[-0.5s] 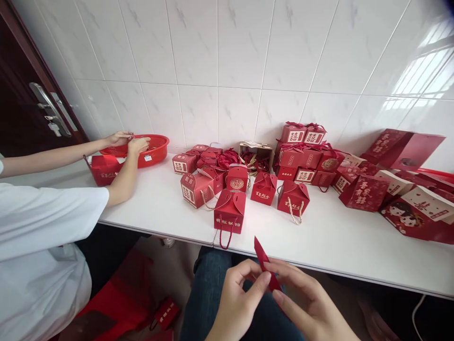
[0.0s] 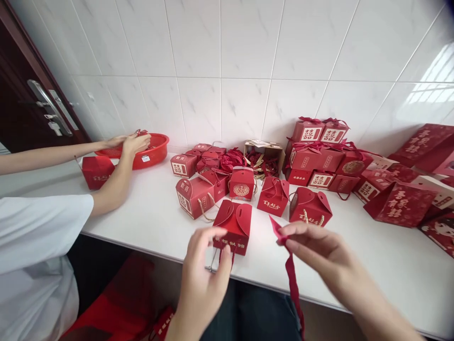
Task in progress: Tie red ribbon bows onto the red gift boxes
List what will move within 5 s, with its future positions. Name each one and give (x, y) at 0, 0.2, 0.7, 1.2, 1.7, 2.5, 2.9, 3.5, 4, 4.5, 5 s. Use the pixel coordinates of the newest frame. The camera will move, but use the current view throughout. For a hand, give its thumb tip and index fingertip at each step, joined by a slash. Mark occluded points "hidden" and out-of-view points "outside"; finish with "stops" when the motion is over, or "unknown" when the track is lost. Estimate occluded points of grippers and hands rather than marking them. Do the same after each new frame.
red gift box with red cord handles: (233, 226) (234, 227) (237, 227) (240, 230) (240, 230) (249, 229) (252, 230) (252, 231) (253, 229) (257, 230) (258, 230)
red satin ribbon: (291, 265) (290, 235) (268, 228) (267, 230) (261, 235) (266, 243) (268, 246) (269, 247) stops
left hand: (224, 248)/(224, 235) (228, 221)/(236, 202) (227, 218)/(235, 206) (234, 215)/(240, 211) (231, 205)/(236, 208) (228, 208)/(227, 202) (234, 214)/(232, 204) (236, 211)/(232, 208) (235, 212)/(231, 207) (236, 213)/(234, 213) (212, 224)/(208, 231)
right hand: (286, 243)/(280, 238) (288, 213)/(277, 209) (246, 201)/(254, 214) (241, 204)/(261, 209) (238, 208)/(235, 211) (241, 205)/(254, 214) (243, 211)/(254, 216) (246, 209)/(252, 212) (247, 207)/(256, 207) (243, 212)/(252, 215) (265, 199)/(266, 205)

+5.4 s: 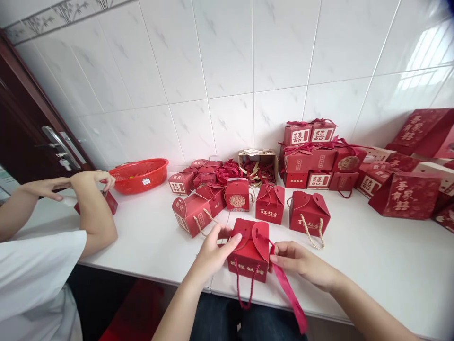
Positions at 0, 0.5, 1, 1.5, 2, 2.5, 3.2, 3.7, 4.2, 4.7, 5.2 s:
red gift box with red cord handles: (250, 249) (260, 265) stops
red satin ribbon: (278, 270) (291, 242) (276, 248) (271, 247) (270, 243) (271, 243) (273, 240) (272, 229) (273, 230) (256, 195) (266, 213)
left hand: (238, 232)/(233, 234) (239, 239)/(232, 261) (227, 248)/(212, 265) (216, 254)/(212, 255) (225, 255)/(227, 244) (215, 260)/(214, 251) (223, 190)/(222, 199) (223, 153)/(233, 166) (233, 167)/(236, 164) (262, 185)/(255, 178) (257, 210)/(257, 190)
right hand: (272, 257)/(273, 265) (304, 225)/(308, 231) (301, 257)/(308, 259) (300, 248)/(309, 254) (298, 245)/(291, 262) (311, 242)/(314, 242) (303, 196)/(306, 194) (287, 175)/(282, 178) (295, 165)/(294, 167) (272, 178)/(271, 183) (275, 204)/(262, 211)

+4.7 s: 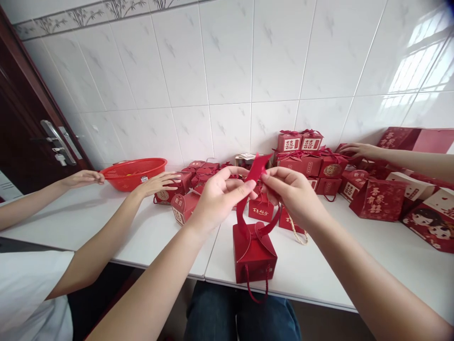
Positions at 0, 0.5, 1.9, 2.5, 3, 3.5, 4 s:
red gift box with red cord handles: (254, 252) (254, 252) (258, 254) (258, 251) (262, 264) (267, 253) (269, 259)
red satin ribbon: (250, 189) (257, 205) (254, 238) (256, 239) (260, 246) (264, 238) (267, 239)
left hand: (254, 181)/(249, 176) (250, 203)/(250, 187) (244, 240)/(242, 229) (239, 236)/(233, 243) (251, 249)/(250, 258) (252, 240)/(264, 236) (252, 246)/(266, 242)
right hand: (263, 176)/(262, 181) (264, 197)/(254, 203) (261, 252)/(252, 224) (273, 235)/(279, 229) (270, 232)/(272, 243) (257, 237)/(259, 243) (273, 249)/(280, 247)

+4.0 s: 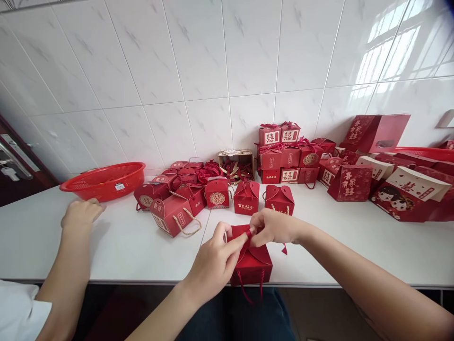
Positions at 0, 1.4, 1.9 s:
red gift box with red cord handles: (251, 256) (241, 255) (242, 253)
red satin ribbon: (249, 236) (235, 239) (241, 236)
left hand: (235, 245)/(249, 239) (226, 224)/(225, 239) (222, 231)/(219, 238)
right hand: (256, 246)/(262, 242) (256, 238)/(257, 242) (262, 229)/(262, 232)

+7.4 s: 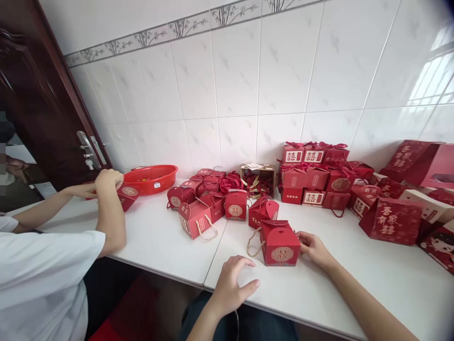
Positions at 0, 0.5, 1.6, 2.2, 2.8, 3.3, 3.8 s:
red satin ribbon: hidden hidden hidden (229, 160) (243, 204) (275, 298) outside
left hand: (256, 283)/(255, 270) (255, 274)/(257, 268) (231, 180)/(229, 182) (229, 147)/(226, 147) unknown
right hand: (292, 241)/(294, 243) (307, 227)/(314, 237) (307, 218)/(305, 227) (306, 219)/(303, 228) unknown

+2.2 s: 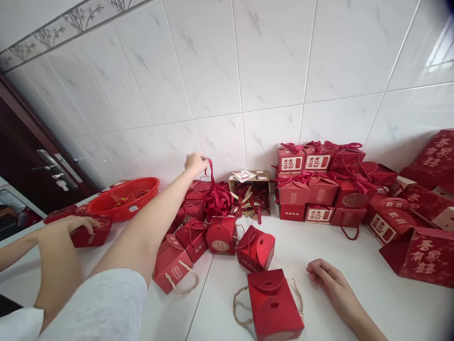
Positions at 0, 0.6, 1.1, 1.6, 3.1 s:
red satin ribbon: (211, 177) (228, 253) outside outside outside

